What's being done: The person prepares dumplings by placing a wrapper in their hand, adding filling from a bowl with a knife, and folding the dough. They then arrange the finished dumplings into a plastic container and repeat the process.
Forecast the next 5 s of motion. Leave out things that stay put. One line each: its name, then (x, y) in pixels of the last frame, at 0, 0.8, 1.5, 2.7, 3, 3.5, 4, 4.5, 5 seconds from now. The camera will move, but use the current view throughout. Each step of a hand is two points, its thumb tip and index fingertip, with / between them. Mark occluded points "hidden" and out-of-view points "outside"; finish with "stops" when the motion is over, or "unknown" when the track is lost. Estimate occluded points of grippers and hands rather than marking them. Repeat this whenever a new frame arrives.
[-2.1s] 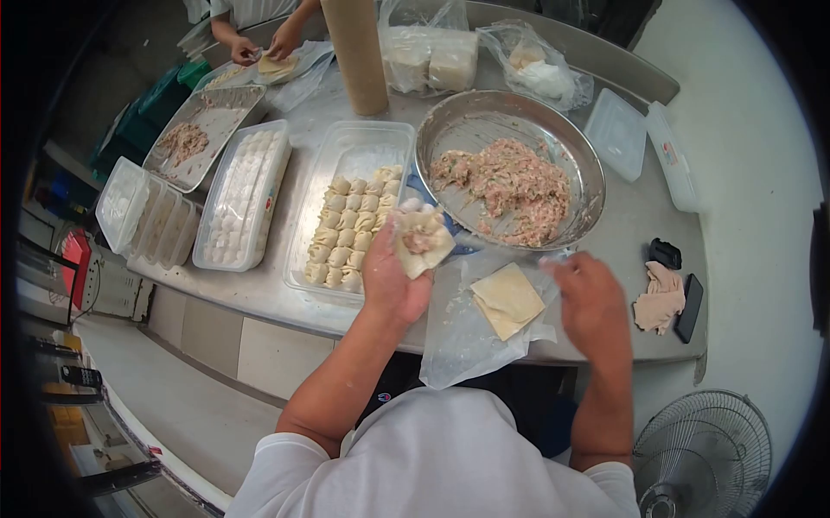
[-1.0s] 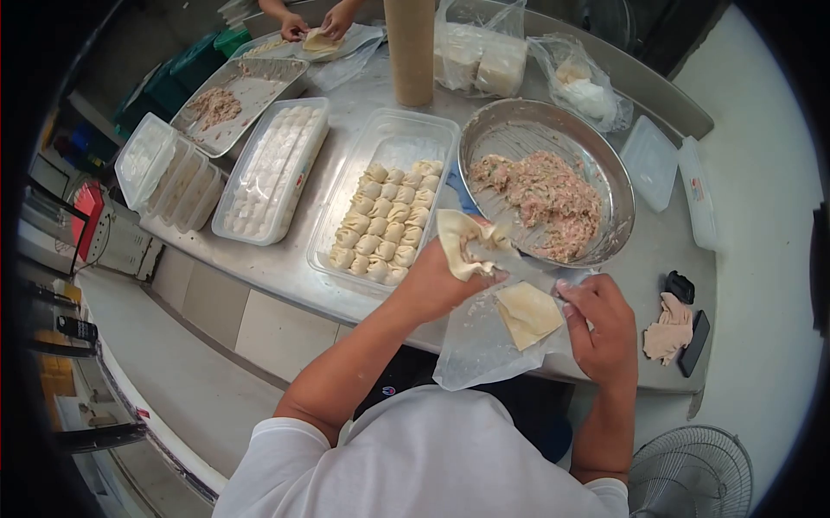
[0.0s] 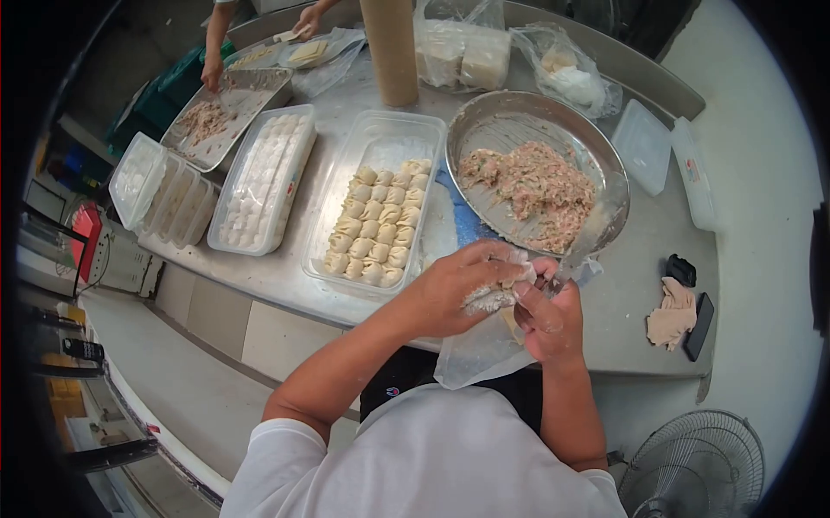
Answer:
metal knife: (580, 249) (593, 263) (552, 236) (540, 243) (538, 264) (511, 272) (585, 271) (572, 248) (599, 280)
dumpling wrapper / dumpling: (506, 282) (406, 162) stops
dumpling wrapper / dumpling: (526, 302) (526, 302) (516, 272) (474, 230) (464, 227) (461, 249) (481, 254) (492, 287) (388, 158)
left hand: (504, 294)/(524, 267) (389, 163)/(414, 144) (492, 268)/(499, 252) (441, 204)/(469, 192) (438, 204)/(465, 196) (492, 277)/(484, 234) (514, 256)/(508, 253) (476, 300)/(509, 274) (375, 160)/(398, 145)
right hand: (523, 283)/(518, 269) (608, 294)/(607, 269) (599, 247)/(591, 239) (582, 269)/(576, 249) (581, 294)/(575, 272) (564, 303)/(559, 280) (537, 305)/(540, 293) (525, 291)/(515, 274) (547, 324)/(547, 308)

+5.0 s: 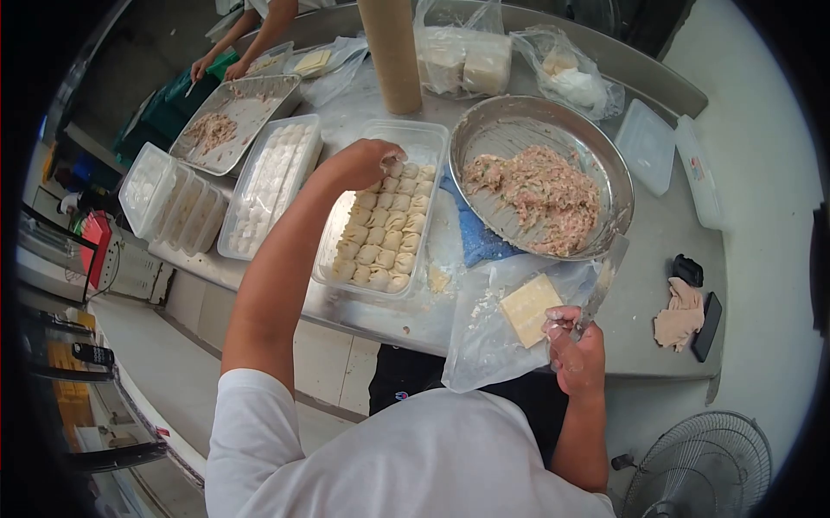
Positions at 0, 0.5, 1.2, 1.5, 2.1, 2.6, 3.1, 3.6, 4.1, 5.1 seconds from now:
metal knife: (603, 282) (594, 228) (571, 239) (554, 243) (534, 264) (566, 252) (528, 269) (552, 297) (599, 259) (580, 249)
dumpling wrapper / dumpling: (532, 310) (532, 310) (545, 304) (542, 301) (479, 248) (455, 255) (472, 253) (489, 279) (509, 280) (378, 168)
left hand: (380, 168)/(403, 152) (474, 241)/(496, 211) (529, 338)/(539, 322) (540, 296)/(539, 285) (444, 220)/(477, 212) (429, 225)/(460, 220) (452, 213)/(485, 211) (497, 287)/(496, 259) (527, 276)/(535, 254) (363, 166)/(387, 155)
right hand: (551, 327)/(552, 311) (612, 246)/(602, 231) (601, 255)/(596, 244) (594, 249)/(590, 243) (582, 289)/(575, 271) (612, 259)/(608, 250) (573, 294)/(567, 277) (596, 317)/(588, 303) (527, 293)/(522, 274) (584, 301)/(584, 286)

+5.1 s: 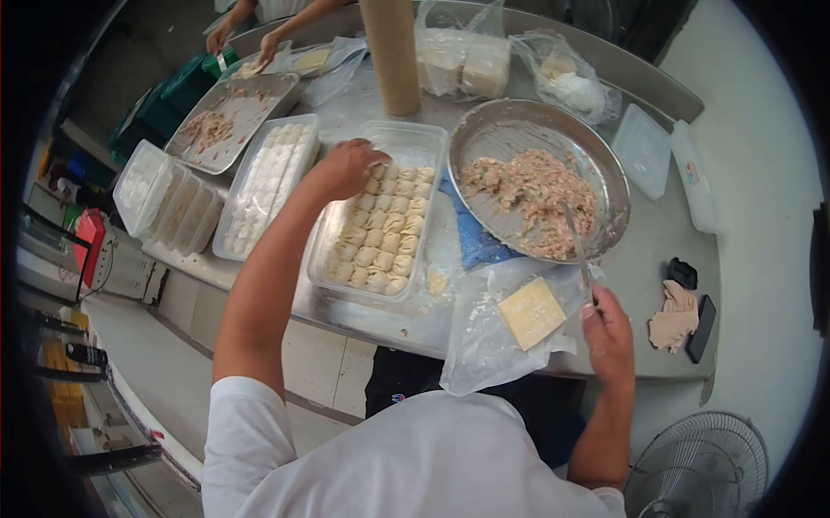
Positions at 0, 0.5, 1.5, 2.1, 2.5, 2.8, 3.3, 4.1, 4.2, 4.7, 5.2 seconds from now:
metal knife: (578, 253) (571, 253) (547, 244) (527, 269) (517, 269) (513, 283) (599, 279) (615, 275) (620, 281) (599, 260) (556, 253)
dumpling wrapper / dumpling: (532, 313) (547, 308) (518, 284) (482, 248) (479, 251) (475, 261) (500, 267) (420, 147) (421, 149) (424, 163) (423, 169)
left hand: (361, 167)/(386, 156) (523, 340)/(539, 320) (495, 273)/(503, 270) (451, 218)/(490, 213) (450, 215)/(491, 212) (491, 273)/(494, 240) (527, 260)/(524, 258) (419, 157)/(428, 144) (424, 158)/(433, 141) (416, 162)/(425, 150) (413, 173)/(429, 161)
right hand: (582, 304)/(581, 289) (611, 258)/(611, 258) (578, 252)/(578, 247) (577, 297)/(568, 281) (568, 302)/(559, 283) (566, 317)/(559, 296) (529, 315)/(532, 305) (565, 314)/(562, 302) (568, 321)/(568, 308) (623, 284)/(616, 261) (602, 264)/(596, 259)

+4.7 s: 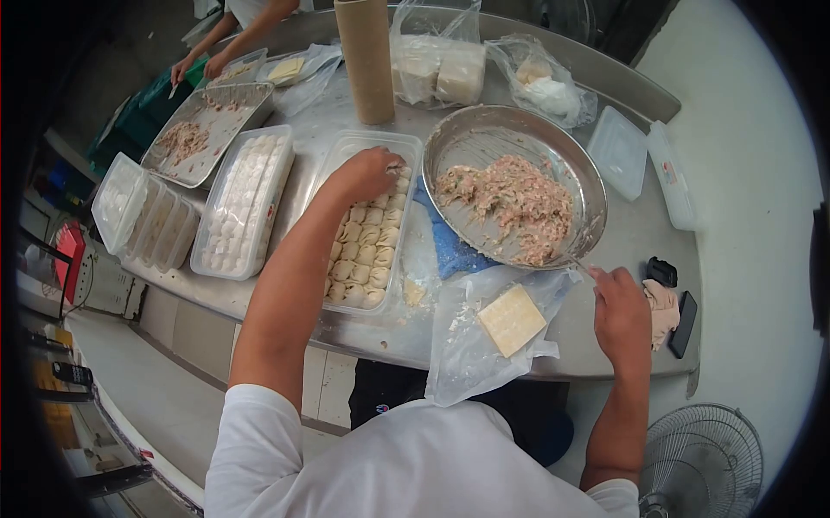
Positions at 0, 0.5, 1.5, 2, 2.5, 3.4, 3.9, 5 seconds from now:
metal knife: (577, 265) (533, 260) (557, 246) (531, 261) (502, 284) (551, 290) (559, 260) (541, 219)
dumpling wrapper / dumpling: (511, 321) (511, 321) (504, 287) (449, 251) (460, 264) (460, 276) (481, 296) (399, 168)
left hand: (390, 172)/(399, 159) (388, 183)/(403, 170) (491, 277)/(500, 275) (417, 228)/(449, 217) (432, 237)/(463, 232) (485, 268)/(493, 264) (463, 308)/(493, 285) (449, 229)/(476, 203)
right hand: (602, 287)/(594, 265) (580, 269)/(573, 264) (600, 260)/(592, 251) (572, 280)/(562, 263) (544, 308)/(534, 288) (503, 319)/(506, 308) (507, 309)/(495, 289) (585, 256)/(577, 238)

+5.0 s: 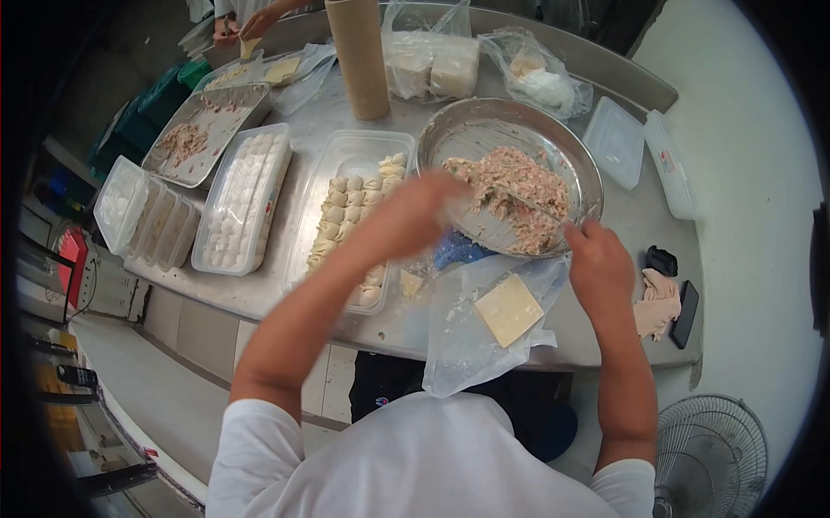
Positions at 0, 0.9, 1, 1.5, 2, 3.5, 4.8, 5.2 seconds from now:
metal knife: (534, 207) (516, 240) (521, 239) (499, 267) (491, 269) (580, 262) (579, 230) (540, 249)
dumpling wrapper / dumpling: (508, 310) (512, 299) (501, 282) (453, 251) (437, 254) (502, 289) hidden (376, 171)
dumpling wrapper / dumpling: hidden hidden (510, 314) (510, 314) (510, 314) (510, 314) (510, 314) (523, 304)
left hand: (442, 218)/(468, 192) (514, 296)/(515, 285) (484, 269)/(496, 268) (424, 219)/(462, 212) (402, 226)/(438, 219) (514, 286)/(519, 257) (419, 205)/(444, 172) (503, 339)/(515, 320)
right hand: (580, 243)/(572, 225) (553, 250)/(547, 239) (559, 249)/(553, 237) (550, 288)/(544, 271) (540, 291)/(535, 273) (511, 300)/(502, 288) (614, 253)/(605, 236) (587, 251)/(584, 250)

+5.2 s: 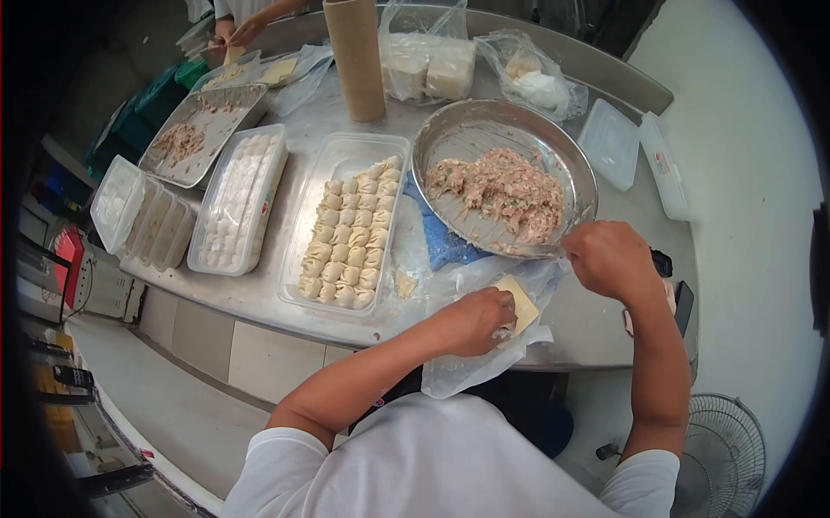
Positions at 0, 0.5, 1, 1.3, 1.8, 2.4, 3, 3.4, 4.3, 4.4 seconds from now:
metal knife: (534, 250) (534, 244) (499, 250) (562, 231) (527, 251) (490, 273) (531, 281) (555, 248) (562, 266) (564, 270)
dumpling wrapper / dumpling: (517, 304) (445, 266) (456, 249) (425, 260) (445, 272) (456, 258) (446, 266) (483, 285) (367, 156) (366, 158)
left hand: (498, 339)/(510, 321) (409, 244)/(430, 230) (421, 218)/(456, 210) (391, 231)/(423, 219) (418, 244)/(447, 237) (442, 243)/(447, 231) (466, 270)/(459, 257) (485, 284)/(494, 256) (367, 162)/(374, 147) (366, 162)/(375, 145)
right hand: (581, 251)/(579, 251) (571, 248)/(570, 247) (549, 274)/(534, 256) (587, 248)/(574, 236) (573, 261)/(564, 249) (549, 304)/(540, 283) (550, 312)/(552, 295) (499, 288)/(500, 272) (531, 315)/(534, 295) (552, 304)/(554, 282)

